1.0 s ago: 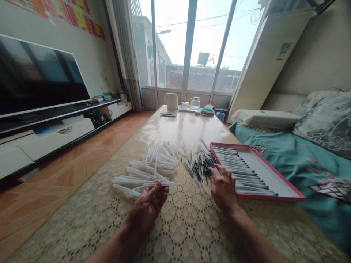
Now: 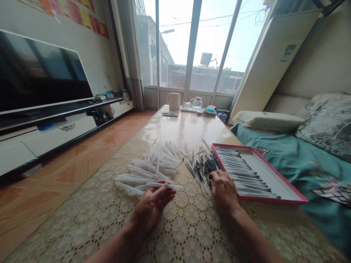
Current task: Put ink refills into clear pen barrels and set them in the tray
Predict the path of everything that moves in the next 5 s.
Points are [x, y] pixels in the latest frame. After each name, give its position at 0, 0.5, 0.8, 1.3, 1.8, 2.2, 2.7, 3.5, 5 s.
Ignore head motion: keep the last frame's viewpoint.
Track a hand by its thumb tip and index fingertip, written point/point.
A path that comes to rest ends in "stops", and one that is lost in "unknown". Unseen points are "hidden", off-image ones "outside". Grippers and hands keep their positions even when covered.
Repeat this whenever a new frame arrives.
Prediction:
left hand: [168, 186]/[166, 183] [171, 187]/[170, 185] [172, 188]/[171, 185] [173, 189]/[172, 187] [173, 190]/[172, 188] [173, 190]/[172, 188] [173, 189]/[172, 187] [172, 189]/[172, 188] [176, 193]/[176, 192]
right hand: [213, 180]/[210, 180] [190, 192]/[190, 192] [189, 193]/[187, 192] [189, 191]/[189, 200] [188, 191]/[189, 203] [189, 191]/[190, 202] [188, 193]/[188, 200] [188, 193]/[187, 198] [187, 194]/[187, 202]

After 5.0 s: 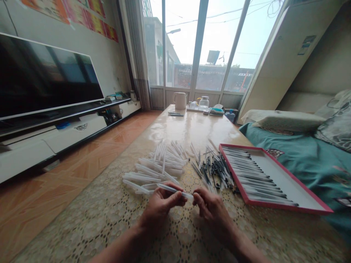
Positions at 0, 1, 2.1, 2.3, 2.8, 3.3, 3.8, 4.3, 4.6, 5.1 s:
clear pen barrel: [175, 191] [196, 183] [198, 180] [198, 179] [187, 191] [187, 192] [183, 195] [185, 200] [187, 201] [234, 163]
left hand: [183, 194]/[183, 192] [171, 193]/[180, 190] [179, 169]/[182, 170] [179, 167]/[182, 169] [171, 185]/[168, 185] [173, 184]/[171, 193] [177, 188]/[175, 197] [177, 192]/[176, 200] [180, 193]/[179, 200] [177, 186]/[177, 183]
right hand: [194, 195]/[193, 204] [201, 190]/[200, 192] [204, 188]/[202, 190] [205, 187]/[203, 189] [200, 201]/[198, 204] [201, 200]/[201, 204] [195, 202]/[198, 207] [193, 205]/[197, 215] [191, 205]/[195, 220] [237, 167]/[232, 162]

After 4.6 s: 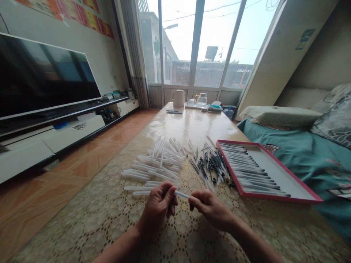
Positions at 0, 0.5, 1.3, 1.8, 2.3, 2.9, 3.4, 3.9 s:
clear pen barrel: [183, 195] [229, 158] [233, 146] hidden hidden hidden hidden hidden
clear pen barrel: hidden hidden hidden hidden hidden [175, 185] [172, 187] [164, 182]
left hand: [176, 187]/[175, 194] [174, 181]/[174, 178] [176, 183]/[177, 185] [168, 179]/[168, 179] [164, 177]/[163, 177] [182, 190]/[184, 183] [176, 184]/[177, 185] [168, 179]/[170, 179]
right hand: [188, 198]/[191, 212] [231, 162]/[227, 157] [239, 149]/[236, 151] [205, 157]/[203, 157] [194, 152]/[196, 152] [192, 190]/[193, 194] [198, 160]/[202, 161] [203, 171]/[203, 174]

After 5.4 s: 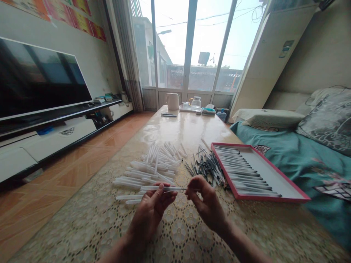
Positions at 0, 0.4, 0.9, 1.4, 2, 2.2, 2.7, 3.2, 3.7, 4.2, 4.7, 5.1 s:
small black pen tip: hidden hidden hidden [190, 182] [185, 189] [184, 190] [186, 190] [185, 192] [184, 190] [184, 191] [184, 191] hidden
left hand: [163, 187]/[165, 185] [159, 187]/[161, 184] [168, 189]/[168, 187] [168, 188]/[167, 186] [167, 188]/[167, 185] [168, 188]/[168, 186] [170, 189]/[170, 189] stops
right hand: [188, 190]/[190, 190] [214, 177]/[211, 178] [211, 180]/[209, 181] [190, 182]/[190, 184] [184, 192]/[185, 191] [183, 192]/[185, 190] [187, 186]/[187, 200] [185, 189]/[185, 199] [184, 191]/[185, 196] [185, 189]/[186, 202] [185, 189]/[185, 199] [184, 191]/[189, 205]

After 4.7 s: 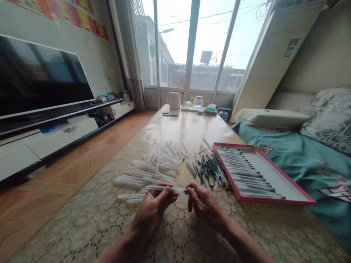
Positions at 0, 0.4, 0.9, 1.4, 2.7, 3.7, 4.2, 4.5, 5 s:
clear pen barrel: [166, 189] [167, 191] [179, 186] [190, 173] [190, 172] [192, 173] [193, 172] [183, 182] [179, 191]
left hand: [171, 188]/[171, 187] [173, 189]/[172, 189] [173, 190]/[169, 180] [163, 177]/[168, 176] [173, 177]/[174, 177] [159, 194]/[161, 192] [149, 215]/[153, 215] [159, 188]/[159, 187] [166, 188]/[164, 189]
right hand: [187, 189]/[187, 199] [186, 191]/[190, 206] [186, 193]/[188, 202] [196, 182]/[193, 184] [196, 182]/[194, 182] [197, 182]/[195, 182] [198, 182]/[196, 180] [196, 190]/[193, 192] [190, 197]/[194, 203]

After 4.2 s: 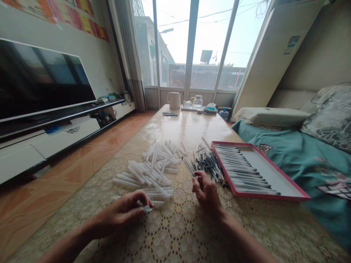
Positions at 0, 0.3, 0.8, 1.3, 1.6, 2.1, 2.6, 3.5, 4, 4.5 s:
clear pen barrel: [190, 169] [181, 178] [176, 187] [171, 188] [171, 191] [173, 191] [232, 156] hidden hidden hidden
left hand: [147, 209]/[151, 209] [157, 184]/[157, 184] [163, 184]/[162, 185] [165, 185]/[164, 186] [166, 187]/[164, 188] [166, 187]/[167, 186] [162, 183]/[161, 175] [157, 180]/[156, 176] [144, 174]/[141, 173] [162, 181]/[162, 180]
right hand: [195, 179]/[193, 177] [193, 186]/[189, 188] [186, 192]/[190, 198] [182, 194]/[183, 197] [181, 196]/[183, 202] [179, 195]/[181, 205] [235, 161]/[234, 157] [228, 161]/[225, 159] [165, 181]/[159, 172] [181, 177]/[179, 176]

